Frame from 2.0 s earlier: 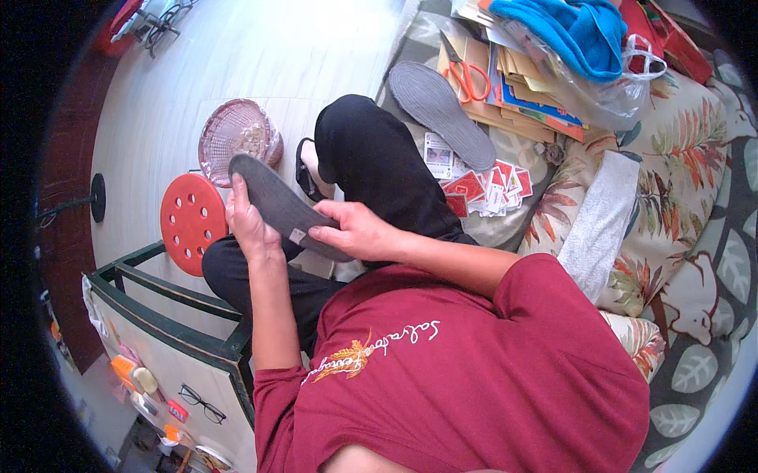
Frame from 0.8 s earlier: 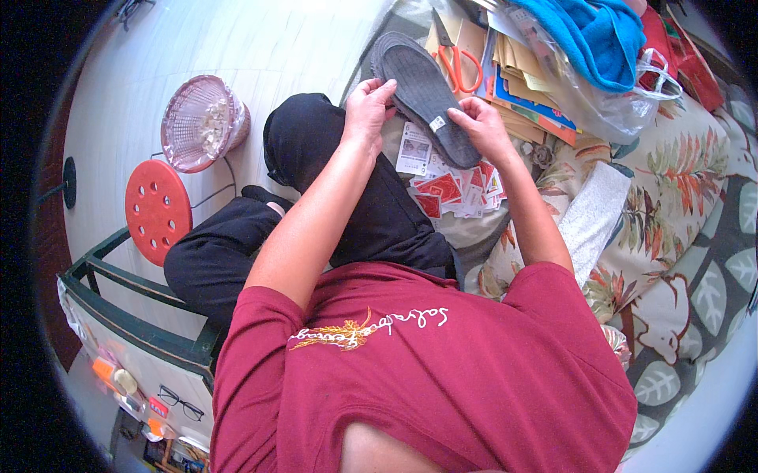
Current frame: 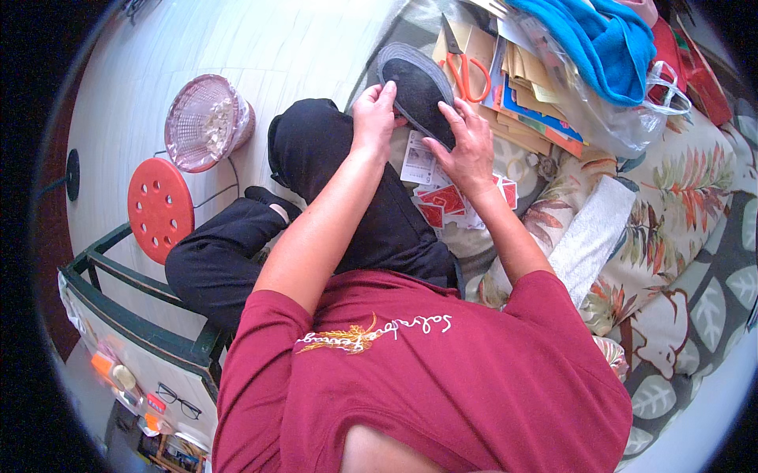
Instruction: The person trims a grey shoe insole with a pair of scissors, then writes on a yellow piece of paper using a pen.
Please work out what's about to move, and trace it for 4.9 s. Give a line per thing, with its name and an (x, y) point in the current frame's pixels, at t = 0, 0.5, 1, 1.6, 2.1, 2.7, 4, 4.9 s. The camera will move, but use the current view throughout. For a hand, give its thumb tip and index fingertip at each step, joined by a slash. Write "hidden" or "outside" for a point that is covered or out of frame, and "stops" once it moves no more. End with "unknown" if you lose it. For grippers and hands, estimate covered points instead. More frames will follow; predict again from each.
dark grey insole with white label: (422, 101) (424, 95) (431, 107) (286, 185) (326, 191) (326, 186) (255, 216) (213, 230)
larger grey shoe sole: (417, 92) (420, 90) (431, 110) (278, 209) (319, 211) (314, 207) (240, 247) (200, 260)
left hand: (390, 81)/(400, 87) (408, 88)/(401, 87) (407, 89)/(406, 83) (234, 169)/(229, 150) (279, 193)/(269, 175) (288, 169)/(276, 152) (219, 207)/(211, 186) (189, 231)/(193, 204)
right hand: (430, 140)/(447, 104) (423, 135)/(450, 105) (448, 147)/(469, 116) (363, 209)/(347, 191) (395, 211)/(393, 196) (384, 211)/(391, 198) (313, 235)/(311, 221) (274, 249)/(275, 245)

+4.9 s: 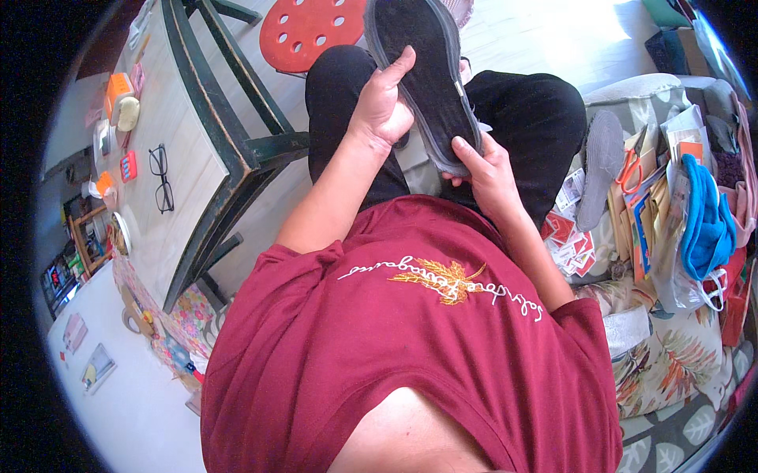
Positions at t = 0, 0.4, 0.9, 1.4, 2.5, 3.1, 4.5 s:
dark grey insole with white label: (426, 73) (432, 80) (437, 82) (438, 76) (454, 99) (458, 103) (337, 48)
larger grey shoe sole: (426, 77) (431, 83) (436, 85) (438, 78) (454, 102) (458, 106) (340, 57)
left hand: (412, 50)/(435, 40) (416, 52)/(447, 48) (433, 63)/(453, 49) (443, 72)/(464, 62) (409, 31)/(445, 25) (430, 39)/(463, 44) outside
right hand: (456, 140)/(449, 138) (457, 140)/(447, 139) (504, 120)/(449, 116) (461, 136)/(447, 126) (455, 116)/(450, 100) (464, 109)/(452, 100) (460, 61)/(407, 75)

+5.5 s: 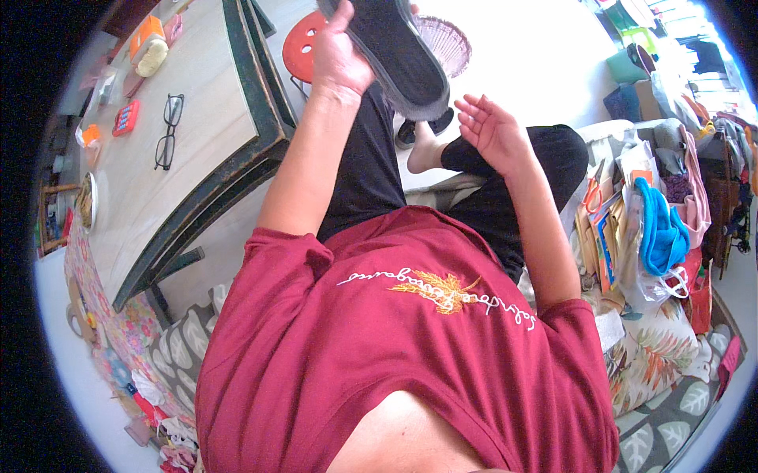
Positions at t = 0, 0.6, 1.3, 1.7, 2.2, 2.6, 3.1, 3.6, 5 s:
dark grey insole with white label: (388, 45) (383, 38) (375, 42) (386, 38) (395, 40) (401, 41) (403, 23) (419, 35) (448, 47)
larger grey shoe sole: (388, 50) (382, 41) (376, 47) (385, 42) (395, 44) (401, 45) (403, 24) (418, 36) (448, 47)
left hand: outside (353, 8)/(369, 3) (340, 16)/(359, 9) (358, 5)/(377, 2) (365, 4)/(386, 0) (367, 4)/(387, 0) (371, 2)/outside (404, 11)/(428, 15) (434, 26)/(451, 40)
right hand: (485, 96)/(464, 96) (426, 132)/(427, 127) (426, 123)/(428, 121) (431, 127)/(430, 126) (427, 126)/(427, 125) (422, 129)/(424, 128) (442, 133)/(443, 135) (439, 59)/(423, 61) (454, 68)/(442, 69)

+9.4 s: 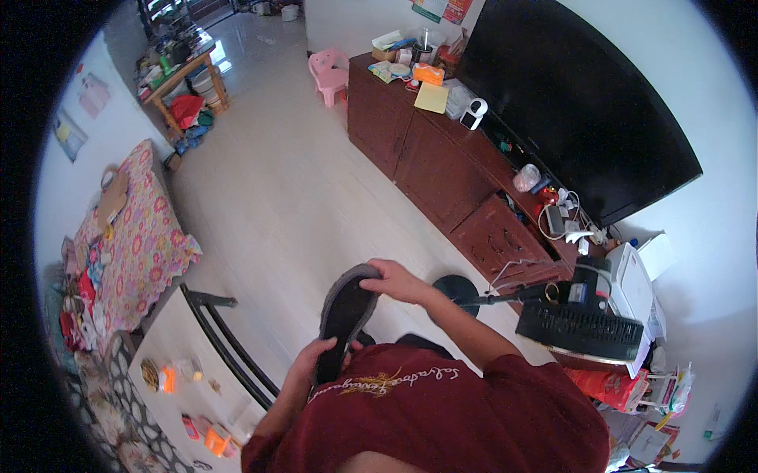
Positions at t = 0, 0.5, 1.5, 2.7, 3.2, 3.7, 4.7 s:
dark grey insole with white label: (346, 319) (346, 172) (330, 71) (348, 45) (351, 38) (363, 36) (367, 41)
larger grey shoe sole: (346, 317) (346, 170) (330, 72) (348, 45) (351, 38) (363, 36) (367, 42)
tall clear plastic jar: (426, 43) (426, 43) (426, 43) (426, 43) (423, 42) (425, 40) (440, 34)
left hand: (336, 340)/(354, 346) (339, 180)/(338, 184) (328, 70)/(334, 70) (342, 42)/(353, 47) (343, 35)/(354, 38) (352, 33)/(362, 35) (357, 37)/(366, 41)
right hand: (361, 285)/(360, 279) (370, 148)/(369, 148) (394, 82)/(391, 88) (412, 45)/(414, 47) (423, 36)/(427, 35) (422, 36)/(423, 34) (443, 30)/(446, 29)

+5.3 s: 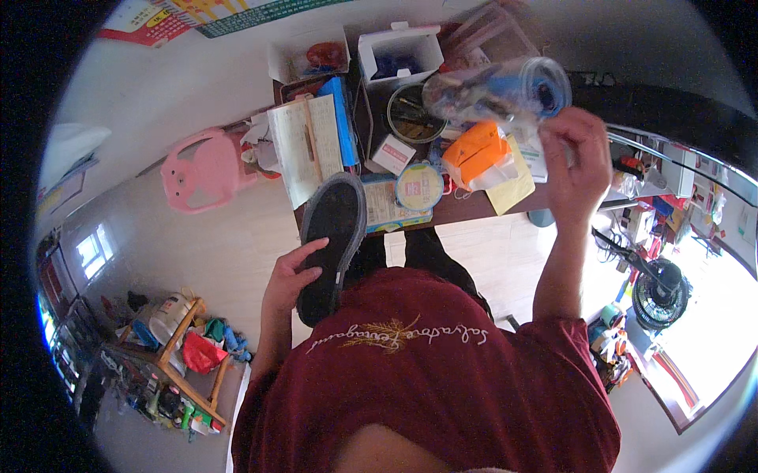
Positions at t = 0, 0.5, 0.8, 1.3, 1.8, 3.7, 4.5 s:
dark grey insole with white label: (330, 246) (337, 247) (343, 247) (340, 249) (348, 242) (443, 181) (416, 178)
larger grey shoe sole: (333, 246) (339, 247) (345, 247) (343, 249) (350, 242) (446, 179) (416, 178)
tall clear plastic jar: (497, 95) (428, 123) (405, 104) stops
translucent pink zip pouch: (491, 38) (491, 38) (491, 38) (491, 38) (491, 38) (482, 219) (448, 207)
left hand: (319, 275)/(325, 242) (323, 276)/(332, 244) (326, 277)/(337, 247) (325, 278)/(336, 249) (331, 274)/(343, 245) (401, 200)/(421, 202) (367, 180)/(387, 187)
right hand: (544, 129)/(551, 124) (452, 159)/(451, 151) (460, 81)/(461, 76) (413, 62)/(406, 54) (399, 56)/(392, 48) (544, 233)/(550, 228) (507, 208)/(499, 204)

